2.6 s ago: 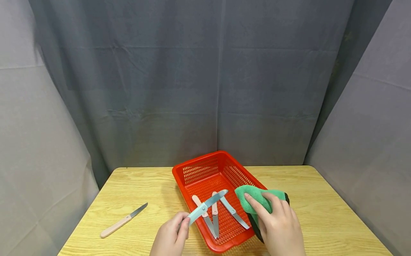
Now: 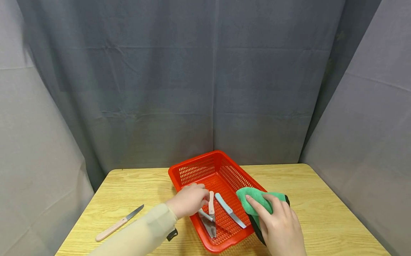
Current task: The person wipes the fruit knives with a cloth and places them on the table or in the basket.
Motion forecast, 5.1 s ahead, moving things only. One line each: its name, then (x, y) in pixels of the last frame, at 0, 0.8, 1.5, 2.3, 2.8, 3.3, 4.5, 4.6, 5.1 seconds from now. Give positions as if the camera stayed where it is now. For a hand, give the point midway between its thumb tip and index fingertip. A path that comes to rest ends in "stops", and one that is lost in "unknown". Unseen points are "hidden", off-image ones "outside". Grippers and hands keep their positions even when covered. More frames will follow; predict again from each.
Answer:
light blue-handled fruit knife: (203, 213) (209, 222) stops
pink-handled fruit knife: (121, 222) (121, 222) (121, 222) (122, 222) (121, 222) hidden (171, 197) (175, 198) (193, 200)
green cloth with dark edge: (259, 203) (259, 203) (266, 205) (268, 205) (267, 204) (266, 204) (262, 199) (261, 198) (247, 197)
left hand: (213, 201) (198, 189) (165, 206) (128, 224) (124, 223) unknown
right hand: (258, 204) (259, 205) (266, 207) (267, 205) (265, 205) (265, 205) (262, 199) (261, 198) (247, 197)

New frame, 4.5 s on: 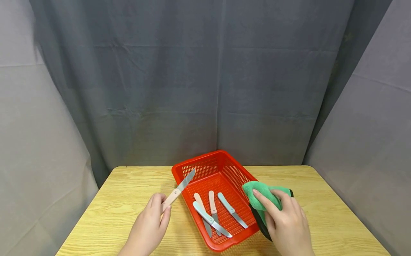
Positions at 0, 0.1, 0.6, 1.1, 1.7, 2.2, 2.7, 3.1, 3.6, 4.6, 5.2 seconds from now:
pink-handled fruit knife: (174, 195) (178, 195) (196, 198) (202, 202) (206, 204) (207, 204) (206, 205) (204, 203) (208, 206) stops
green cloth with dark edge: (265, 199) (264, 198) (250, 197) (235, 201) (235, 201) (243, 197) (252, 194) (244, 200) (236, 203) (255, 195) (256, 198)
left hand: (176, 201) (181, 201) (197, 203) (203, 205) (207, 205) (208, 207) (207, 206) (205, 205) (210, 208) (210, 212) (210, 212)
right hand: (265, 199) (264, 198) (250, 197) (232, 206) (233, 203) (241, 198) (249, 194) (242, 201) (232, 205) (253, 196) (255, 198)

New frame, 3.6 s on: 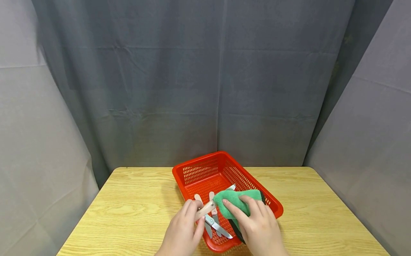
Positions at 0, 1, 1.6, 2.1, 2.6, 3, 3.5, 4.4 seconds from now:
green cloth with dark edge: (237, 204) (255, 196) (257, 199) (246, 202) (238, 204) (238, 204) (246, 200) (251, 201)
right hand: (232, 206) (253, 197) (256, 199) (245, 204) (235, 208) (233, 205) (244, 201) (249, 201)

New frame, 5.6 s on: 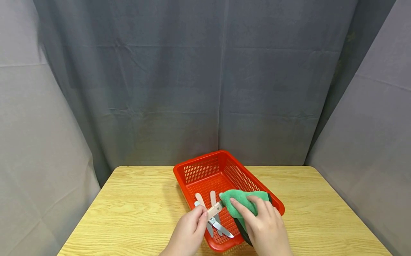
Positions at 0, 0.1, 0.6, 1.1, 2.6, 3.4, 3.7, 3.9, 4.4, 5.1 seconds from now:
pink-handled fruit knife: (216, 208) (217, 208) (215, 208) (214, 207) (217, 209) (207, 196) (205, 188) (206, 186) (213, 188) (213, 201)
green cloth with dark edge: (244, 205) (245, 204) (255, 199) (244, 205) (262, 196) (266, 198) (267, 198) (269, 198) (272, 200) (274, 200)
left hand: (216, 213) (217, 213) (217, 213) (218, 211) (218, 214) (209, 199) (206, 192) (207, 190) (213, 189) (214, 197)
right hand: (242, 207) (244, 206) (253, 198) (243, 207) (259, 193) (264, 196) (267, 196) (268, 196) (272, 198) (274, 198)

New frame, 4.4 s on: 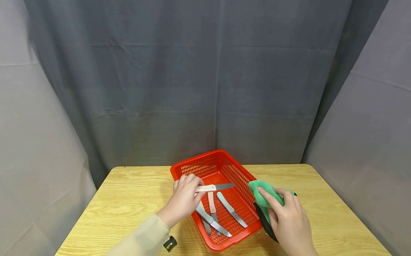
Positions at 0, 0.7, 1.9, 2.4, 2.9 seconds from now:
pink-handled fruit knife: (210, 188) (210, 200) (205, 202) stops
green cloth with dark edge: (270, 198) (271, 199) (291, 191) (307, 197) (303, 211)
left hand: (210, 188) (212, 197) (193, 186) (188, 192) (189, 197)
right hand: (269, 197) (271, 197) (292, 185) (304, 189) (302, 204)

